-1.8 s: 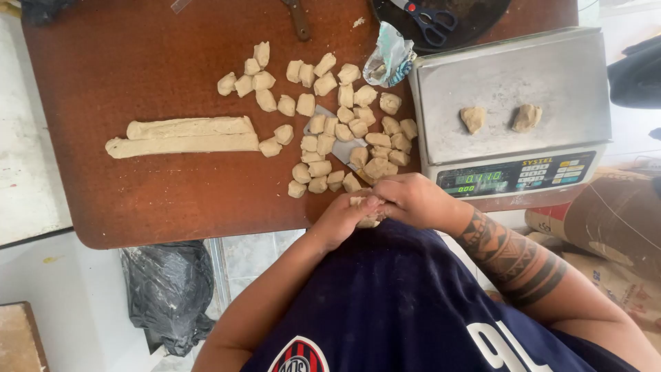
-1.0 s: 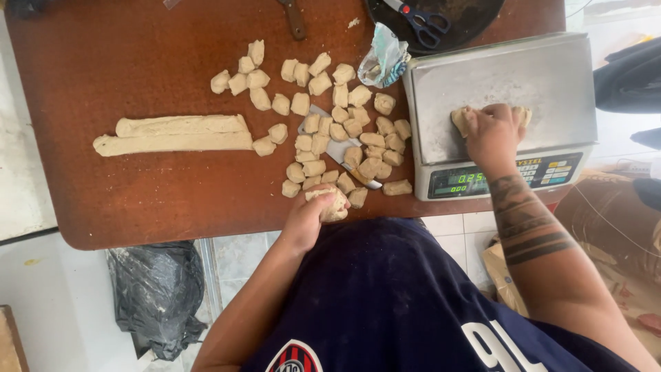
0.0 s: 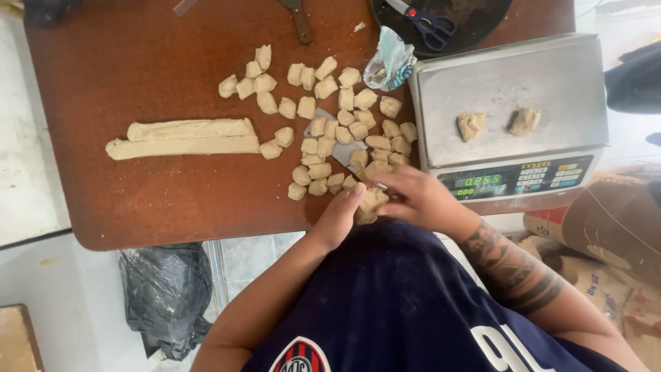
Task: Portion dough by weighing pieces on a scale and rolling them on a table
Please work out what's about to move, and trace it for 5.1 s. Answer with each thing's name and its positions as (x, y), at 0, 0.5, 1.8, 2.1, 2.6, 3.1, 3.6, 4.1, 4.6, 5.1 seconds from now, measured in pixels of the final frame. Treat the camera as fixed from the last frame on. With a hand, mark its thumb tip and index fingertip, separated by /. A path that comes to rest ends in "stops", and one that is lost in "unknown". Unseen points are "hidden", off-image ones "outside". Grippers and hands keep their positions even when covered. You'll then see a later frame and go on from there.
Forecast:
rounded dough piece: (471, 126) (471, 126) (471, 126) (469, 122) (541, 85) (549, 84) (539, 86) (480, 107) stops
lumpy dough piece: (525, 121) (525, 121) (525, 121) (525, 121) (525, 121) (525, 121) (525, 121) (519, 121) (608, 84) (599, 89)
soft dough lump: (370, 203) (356, 204) (325, 199) (324, 199) (329, 197) (328, 200) (330, 202) stops
left hand: (371, 180)/(383, 186) (371, 203)/(369, 203) (325, 185)/(334, 192) (325, 183)/(329, 188) (329, 180)/(339, 191) (329, 185)/(338, 194) stops
right hand: (374, 213)/(368, 175) (383, 205)/(387, 201) (506, 131)/(508, 107) (472, 134)/(474, 117) (545, 103)/(565, 83) (548, 81)/(557, 79) (529, 90)/(547, 77) (514, 131)/(534, 118) (597, 86)/(634, 69) (598, 89)/(640, 69)

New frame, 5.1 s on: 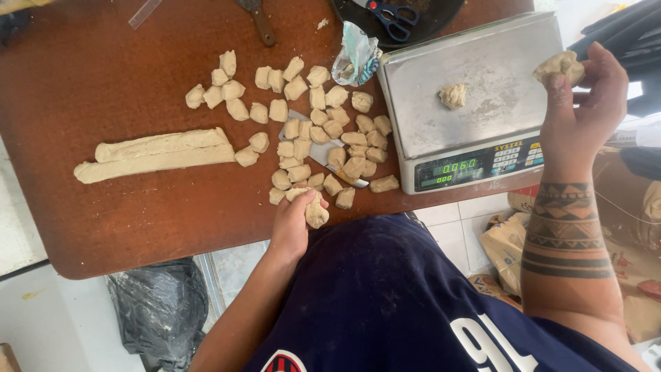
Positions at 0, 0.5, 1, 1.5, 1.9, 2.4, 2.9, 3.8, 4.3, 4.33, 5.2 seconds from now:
rounded dough piece: (452, 96) (452, 96) (399, 101) (255, 120) (203, 117) stops
lumpy dough piece: (559, 70) (471, 85) (410, 79) (269, 83) (168, 86) (178, 86) stops
soft dough lump: (314, 209) (316, 208) (289, 222) (255, 234) (242, 222) (272, 180) (319, 179) (422, 188) (369, 191) (369, 199) (403, 186)
oblong dough piece: hidden hidden hidden hidden hidden hidden hidden hidden (468, 185) (477, 153) (495, 92)
left hand: (312, 191)/(318, 198) (315, 192)/(325, 201) (281, 208)/(289, 218) (241, 221)/(248, 224) (215, 211)/(230, 211) (219, 179)/(241, 158) (323, 200)/(321, 177) (440, 198)/(432, 197) (400, 195)/(383, 192) (399, 194)/(384, 194) (413, 180)/(413, 179)
right hand: (557, 71)/(595, 48) (466, 89)/(479, 70) (401, 81)/(402, 75) (214, 112)/(219, 107) (126, 83)/(125, 83) (266, 190)/(272, 179) (300, 178)/(295, 146) (432, 163)/(436, 178) (464, 200)/(471, 184) (468, 171)/(481, 146) (547, 148)/(544, 153)

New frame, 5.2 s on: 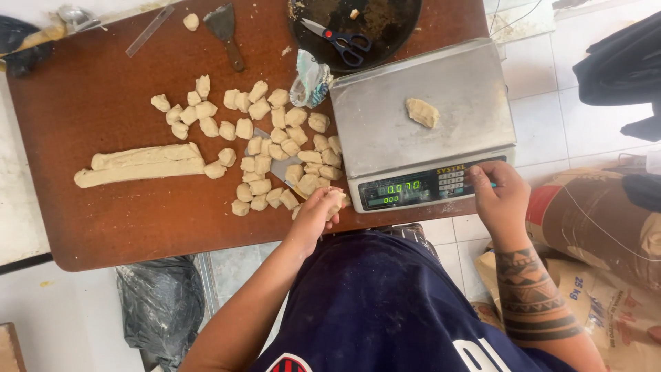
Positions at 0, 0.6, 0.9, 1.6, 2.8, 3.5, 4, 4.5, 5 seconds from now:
soft dough lump: (340, 200) (333, 215) (300, 230) (296, 191) (380, 123) (304, 96) (257, 54) stops
oblong dough piece: (422, 113) (426, 110) (376, 150) (240, 26) stops
long dough strip: (145, 156) (145, 156) (145, 156) (145, 156) (145, 156) (145, 156) (145, 156) (169, 159) (179, 160)
left hand: (339, 194)/(344, 193) (336, 223)/(332, 208) (300, 236)/(299, 225) (252, 200)/(262, 179) (294, 222)/(305, 220) (199, 206)/(213, 209) (134, 170)/(144, 174) (107, 163)/(100, 162) (104, 165)/(112, 156)
right hand: (473, 168)/(471, 174) (423, 128)/(444, 97) (365, 163)/(374, 136) (287, 204)/(284, 180) (447, 132)/(449, 126) (275, 101)/(288, 90) (229, 119)/(237, 113) (262, 165)/(268, 160) (191, 169)/(176, 140)

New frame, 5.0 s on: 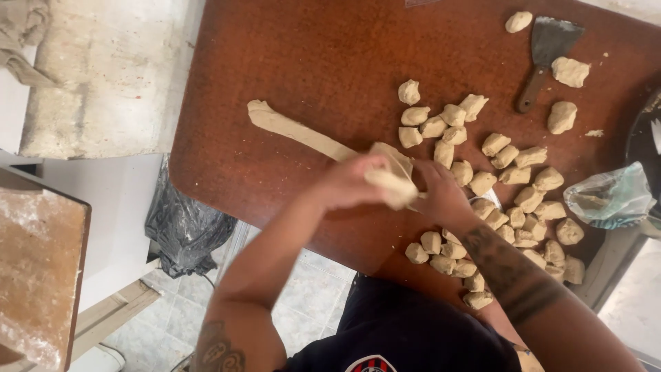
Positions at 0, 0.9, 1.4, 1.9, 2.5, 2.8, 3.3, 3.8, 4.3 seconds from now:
long dough strip: (393, 178) (494, 290) outside outside outside outside outside outside hidden
left hand: (387, 198)/(391, 184) (424, 267)/(445, 263) outside outside outside outside outside outside outside
right hand: (409, 202)/(411, 160) (581, 371)/(588, 328) outside outside outside outside outside outside outside

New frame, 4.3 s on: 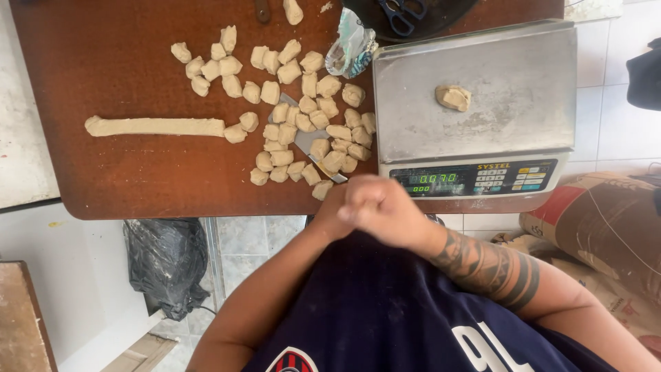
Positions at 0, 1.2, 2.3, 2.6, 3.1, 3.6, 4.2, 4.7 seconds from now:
long dough strip: hidden (342, 203) (377, 188) (384, 194) (341, 197) (336, 205) (359, 192) (393, 188)
stubby dough piece: (453, 98) (297, 88) hidden hidden hidden hidden hidden hidden
tapered dough piece: hidden (425, 129) (425, 129) (425, 129) (425, 129) (338, 156) (207, 154) (207, 154)
left hand: (376, 210)/(370, 205) (341, 203)/(349, 203) (391, 209)/(384, 189) (384, 200)/(382, 198) (344, 196)/(352, 205) (341, 209)/(347, 209) (372, 233)/(371, 182) (396, 204)/(392, 204)
right hand: (339, 212)/(356, 221) (316, 129)/(321, 76) (384, 188)/(383, 157) (358, 205)/(372, 207) (438, 141)/(450, 112) (330, 176)/(340, 150) (346, 206)/(356, 191) (384, 177)/(394, 175)

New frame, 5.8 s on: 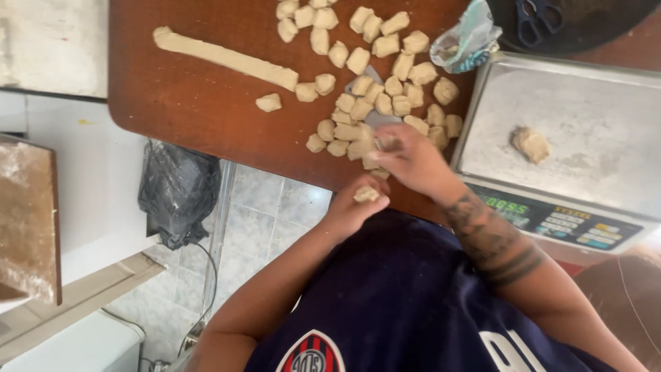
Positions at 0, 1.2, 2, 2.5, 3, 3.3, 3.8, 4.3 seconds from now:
long dough strip: (366, 194) (430, 188) (372, 195) (427, 187) (496, 200) (419, 188) (445, 202) (447, 212)
oval dough piece: (364, 145) (267, 90) stops
small dough piece: (531, 145) (531, 145) (342, 129) (308, 103) stops
small dough piece: hidden (514, 294) (596, 156) stops
left hand: (391, 198)/(386, 187) (439, 189)/(432, 194) (392, 201)/(387, 184) (427, 217)/(427, 198) (491, 224)/(475, 212) (436, 182)/(431, 198) (442, 178)/(453, 162) (459, 213)/(458, 213)
right hand: (370, 160)/(376, 133) (479, 321)/(493, 300) (368, 156)/(365, 112) (412, 194)/(428, 165) (492, 203)/(487, 198) (460, 300)/(473, 293) (450, 204)/(457, 182) (465, 218)/(475, 213)

